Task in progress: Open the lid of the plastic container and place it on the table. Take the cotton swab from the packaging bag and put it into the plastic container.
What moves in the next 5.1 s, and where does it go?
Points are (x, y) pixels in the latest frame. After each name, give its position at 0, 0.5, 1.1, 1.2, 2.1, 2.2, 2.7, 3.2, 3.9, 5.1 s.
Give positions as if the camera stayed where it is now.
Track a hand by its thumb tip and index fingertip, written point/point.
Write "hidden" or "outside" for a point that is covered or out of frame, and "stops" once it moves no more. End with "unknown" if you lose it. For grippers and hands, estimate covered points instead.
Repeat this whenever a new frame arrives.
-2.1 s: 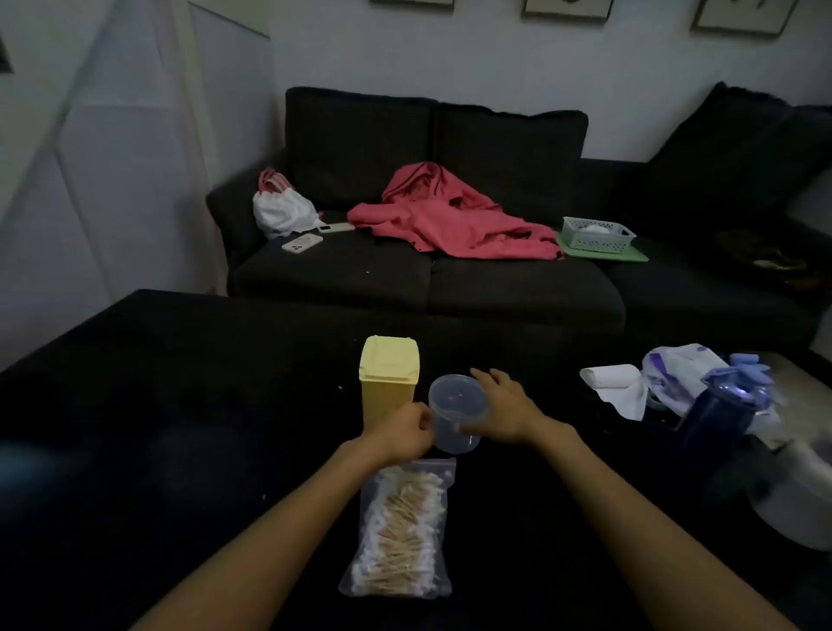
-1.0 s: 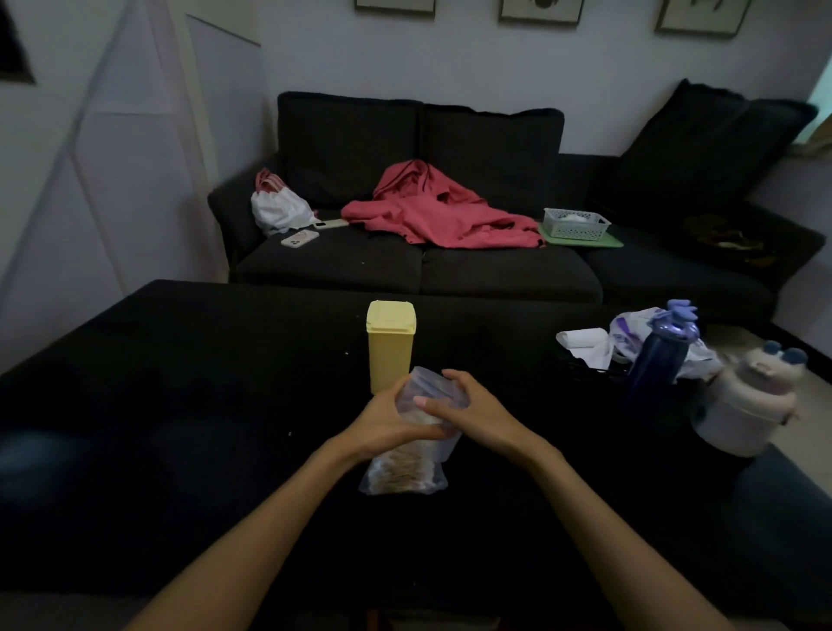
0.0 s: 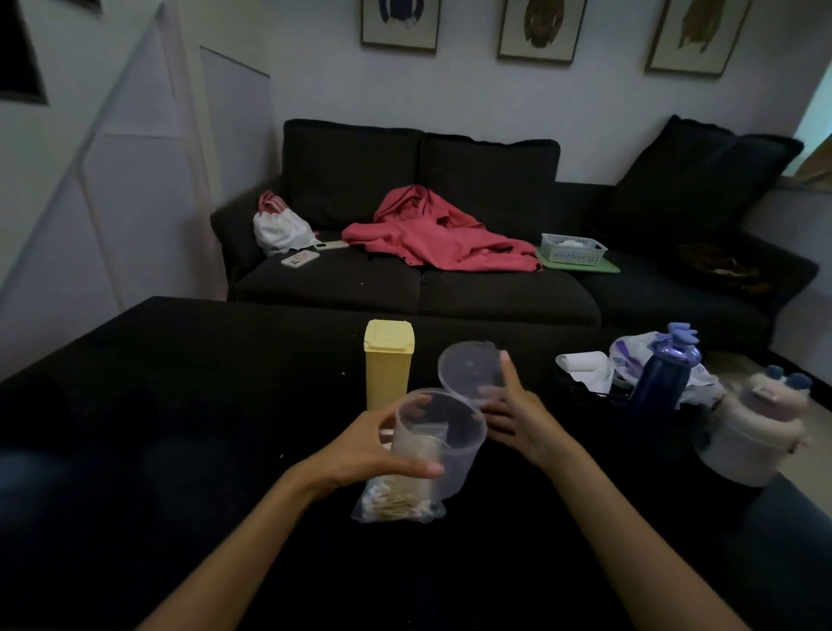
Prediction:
clear plastic container with hinged lid: (435, 442) (456, 410) stops
clear zip bag of cotton swabs: (397, 492) (408, 487) (369, 494) (376, 489) (397, 467) (391, 454) (386, 469) (393, 461) (421, 479) (413, 481)
left hand: (439, 470)/(441, 401) (439, 455)/(397, 391) (382, 481)/(375, 414) (381, 484)/(385, 419) (383, 467)/(394, 416) (375, 446)/(378, 395) (395, 443)/(399, 445) (376, 428)/(378, 427) (426, 492)/(417, 421) (421, 493)/(414, 433)
right hand: (493, 352)/(473, 390) (490, 395)/(473, 399) (495, 396)/(481, 403) (491, 394)/(477, 405) (428, 446)/(418, 446) (431, 436)/(420, 436) (395, 458)/(392, 453) (442, 456)/(447, 450) (453, 473)/(448, 469) (431, 483)/(422, 478)

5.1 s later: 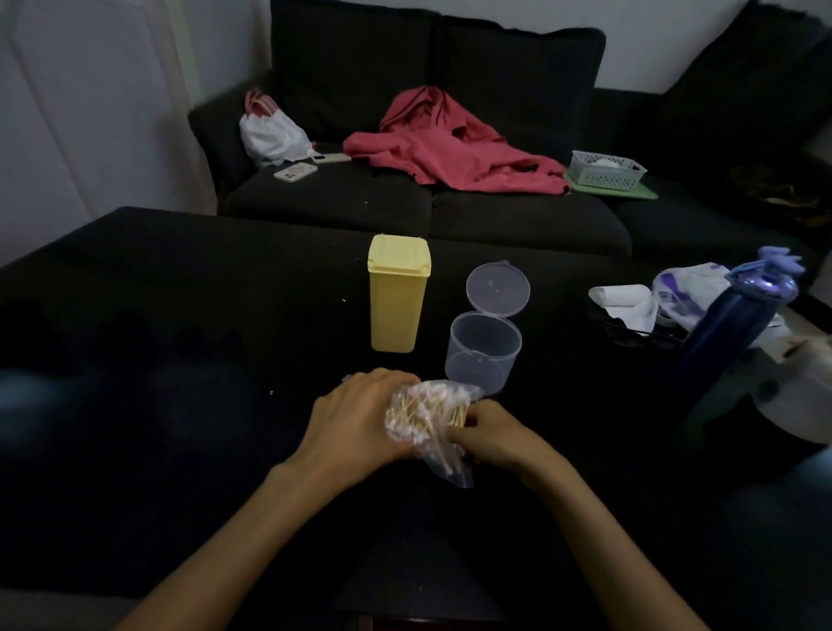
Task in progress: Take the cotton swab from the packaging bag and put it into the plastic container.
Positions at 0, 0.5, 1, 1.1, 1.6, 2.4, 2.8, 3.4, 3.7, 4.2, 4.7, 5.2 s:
clear zip bag of cotton swabs: (422, 423) (420, 421) (422, 434) (425, 432) (428, 434) (378, 403) (370, 388) (376, 384) (356, 408) (372, 407) (339, 392) (353, 386)
bunch of cotton swabs: hidden hidden hidden hidden hidden (429, 375) (428, 324) (424, 292) (410, 327) (407, 332) (451, 324) (508, 308)
left hand: (435, 445)/(428, 373) (426, 437)/(418, 370) (440, 425)/(423, 382) (438, 427)/(422, 382) (440, 432)/(421, 382) (398, 438)/(385, 351) (413, 399)/(384, 334) (415, 392)/(381, 336) (411, 394)/(403, 351) (415, 352)/(397, 345) (374, 351)/(361, 340) (426, 316)/(433, 323)
right hand: (445, 430)/(435, 423) (447, 432)/(427, 423) (445, 445)/(429, 432) (449, 450)/(444, 442) (442, 439)/(433, 435) (418, 380)/(425, 392) (424, 342)/(448, 351) (429, 305)/(448, 319) (416, 334)/(434, 349) (412, 342)/(425, 352) (447, 336)/(464, 359) (498, 313)/(477, 315)

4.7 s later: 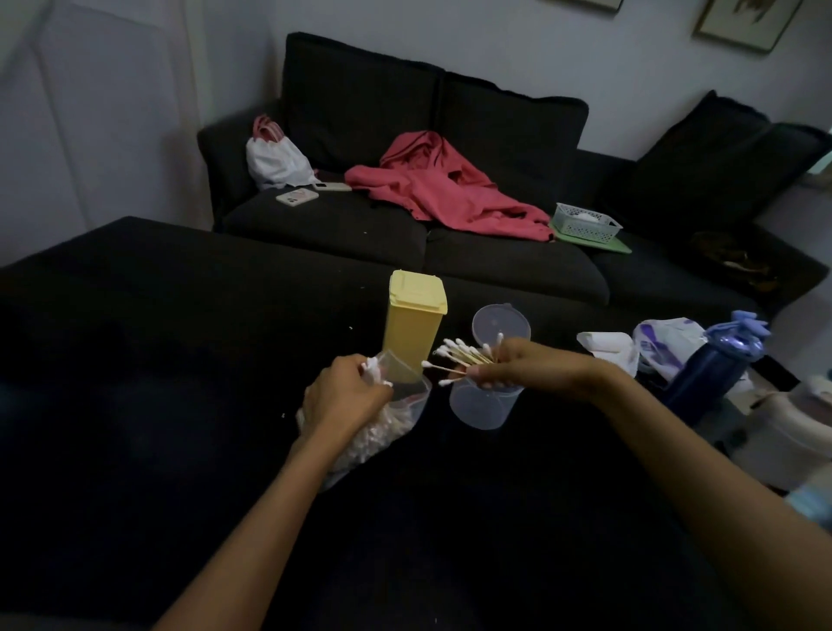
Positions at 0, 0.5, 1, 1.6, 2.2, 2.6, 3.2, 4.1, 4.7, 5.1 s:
clear plastic container with hinged lid: (485, 393) (485, 393) (501, 403) (505, 436) stops
bunch of cotton swabs: (471, 360) (522, 349) (576, 358) (531, 376) (517, 384) (519, 374) (524, 377) (516, 359) (532, 382) (517, 396)
left hand: (393, 381)/(379, 369) (446, 351)/(449, 357) (499, 400)/(502, 393) (503, 321)/(503, 389) (489, 354)/(501, 380) (512, 317)/(511, 368) (524, 360)/(523, 377) (496, 335)/(499, 345) (514, 353)/(509, 369) (510, 459)/(473, 396)
right hand: (465, 371)/(482, 394) (511, 353)/(491, 353) (565, 353)/(539, 351) (522, 385)/(510, 390) (506, 392)/(508, 412) (509, 385)/(510, 399) (514, 387)/(533, 405) (538, 336)/(515, 345) (534, 352)/(536, 369) (494, 371)/(509, 377)

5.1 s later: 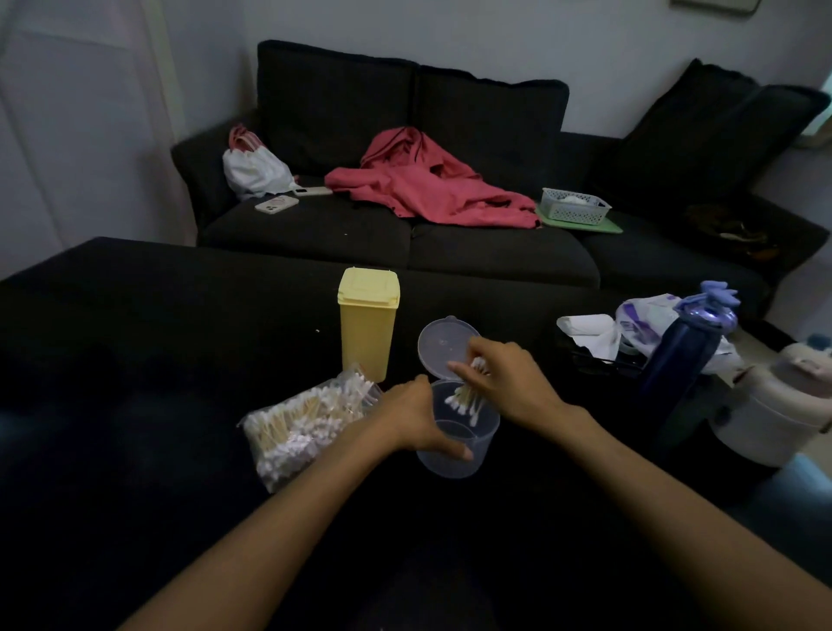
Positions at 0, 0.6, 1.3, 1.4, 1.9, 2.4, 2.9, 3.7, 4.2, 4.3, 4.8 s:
clear plastic container with hinged lid: (458, 428) (453, 391) (462, 407) stops
clear zip bag of cotton swabs: (307, 428) (307, 428) (307, 428) (307, 428) (307, 428) (320, 431) (303, 452) (350, 466) (343, 458) (344, 456) (352, 460)
bunch of cotton swabs: (472, 389) (453, 402) (476, 420) (477, 422) (473, 426) (453, 421) stops
left hand: (470, 455)/(436, 392) (470, 417)/(453, 348) (475, 430)/(448, 372) (475, 432)/(446, 379) (446, 433)/(425, 357) (337, 395)/(338, 353) (300, 448)/(318, 400) (359, 488)/(367, 404) (353, 479)/(358, 395) (355, 476)/(358, 394) (360, 479)/(369, 405)
right hand: (449, 365)/(463, 370) (455, 403)/(456, 407) (473, 404)/(469, 406) (475, 404)/(469, 405) (464, 407)/(460, 405) (448, 361)/(440, 358) (367, 440)/(364, 439) (388, 465)/(393, 477) (378, 451)/(393, 467) (377, 446)/(379, 454) (399, 442)/(402, 455)

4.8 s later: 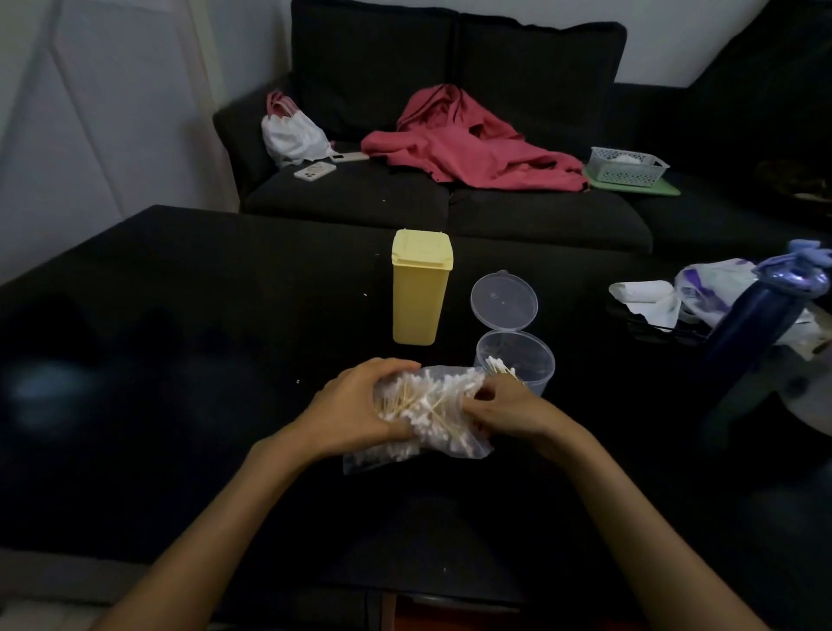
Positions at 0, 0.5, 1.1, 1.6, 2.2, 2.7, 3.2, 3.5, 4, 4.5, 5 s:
clear plastic container with hinged lid: (514, 367) (514, 367) (514, 367) (514, 367) (514, 367) (514, 367) (514, 367) (514, 367) (514, 367) (514, 367) (531, 368)
clear zip bag of cotton swabs: (416, 414) (421, 432) (412, 423) (410, 413) (399, 407) (386, 389) (433, 387) stops
bunch of cotton swabs: (503, 371) (503, 371) (503, 371) (503, 371) (503, 371) (503, 371) (503, 371) (503, 371) (503, 371) (503, 371) (527, 370)
bunch of cotton swabs: hidden (460, 398) (452, 399) (457, 393) (467, 364) (473, 339) (522, 302) (540, 310) (554, 307) (555, 324) (567, 334)
left hand: (423, 432)/(425, 365) (440, 399)/(445, 393) (423, 380)/(425, 380) (413, 372)/(417, 371) (403, 365)/(410, 367) (386, 348)/(376, 337) (520, 232)/(516, 317) (524, 275)/(528, 322) (523, 287)/(533, 310) (509, 290)/(509, 315) (545, 389)/(498, 342)
right hand: (454, 401)/(459, 412) (446, 414)/(463, 423) (429, 396)/(437, 398) (431, 394)/(427, 386) (468, 350)/(454, 351) (484, 325)/(467, 319) (524, 285)/(510, 278) (547, 291)/(529, 286) (561, 277)/(556, 290) (559, 305)/(560, 309) (567, 313)/(573, 318)

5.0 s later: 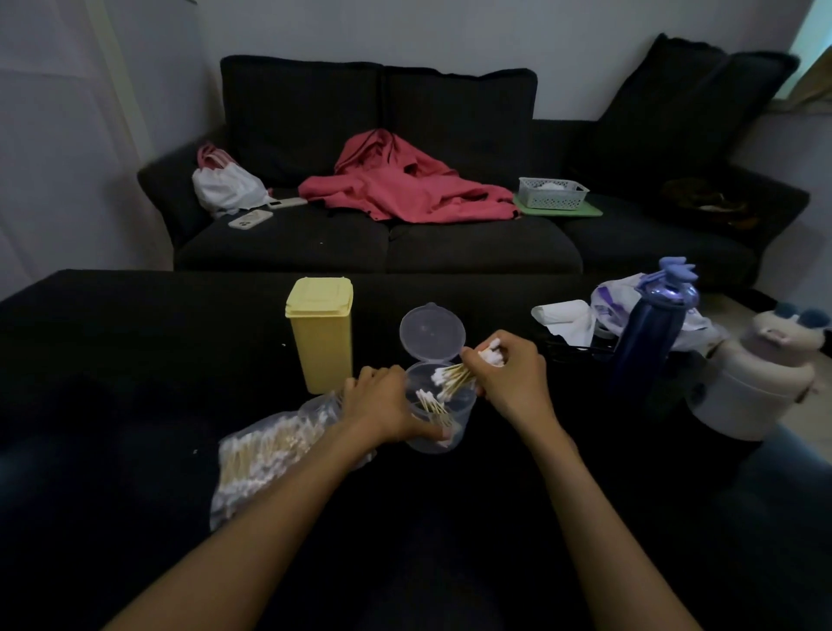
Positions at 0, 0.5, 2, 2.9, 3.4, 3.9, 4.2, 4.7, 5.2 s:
clear plastic container with hinged lid: (438, 407) (435, 340) (428, 386) (413, 389) (419, 388) (444, 397) (437, 409) stops
bunch of cotton swabs: (434, 410) (432, 338) (418, 377) (409, 386) (408, 393) (438, 402) (436, 411) (426, 422) (426, 422)
bunch of cotton swabs: (465, 370) (489, 350) (422, 410) (421, 412) (437, 404) (464, 403) (457, 408) (444, 418) (444, 418)
left hand: (452, 428)/(409, 383) (440, 377)/(419, 296) (438, 436)/(422, 304) (425, 437)/(409, 304) (431, 434)/(395, 307) (461, 437)/(408, 327) (457, 446)/(404, 341) (379, 398)/(381, 353) (297, 450)/(300, 399)
right hand: (463, 348)/(469, 353) (495, 325)/(499, 335) (406, 419)/(410, 394) (417, 421)/(413, 397) (465, 340)/(481, 320) (480, 367)/(455, 383) (469, 388)/(452, 390) (482, 362)/(486, 361) (334, 450)/(343, 427)

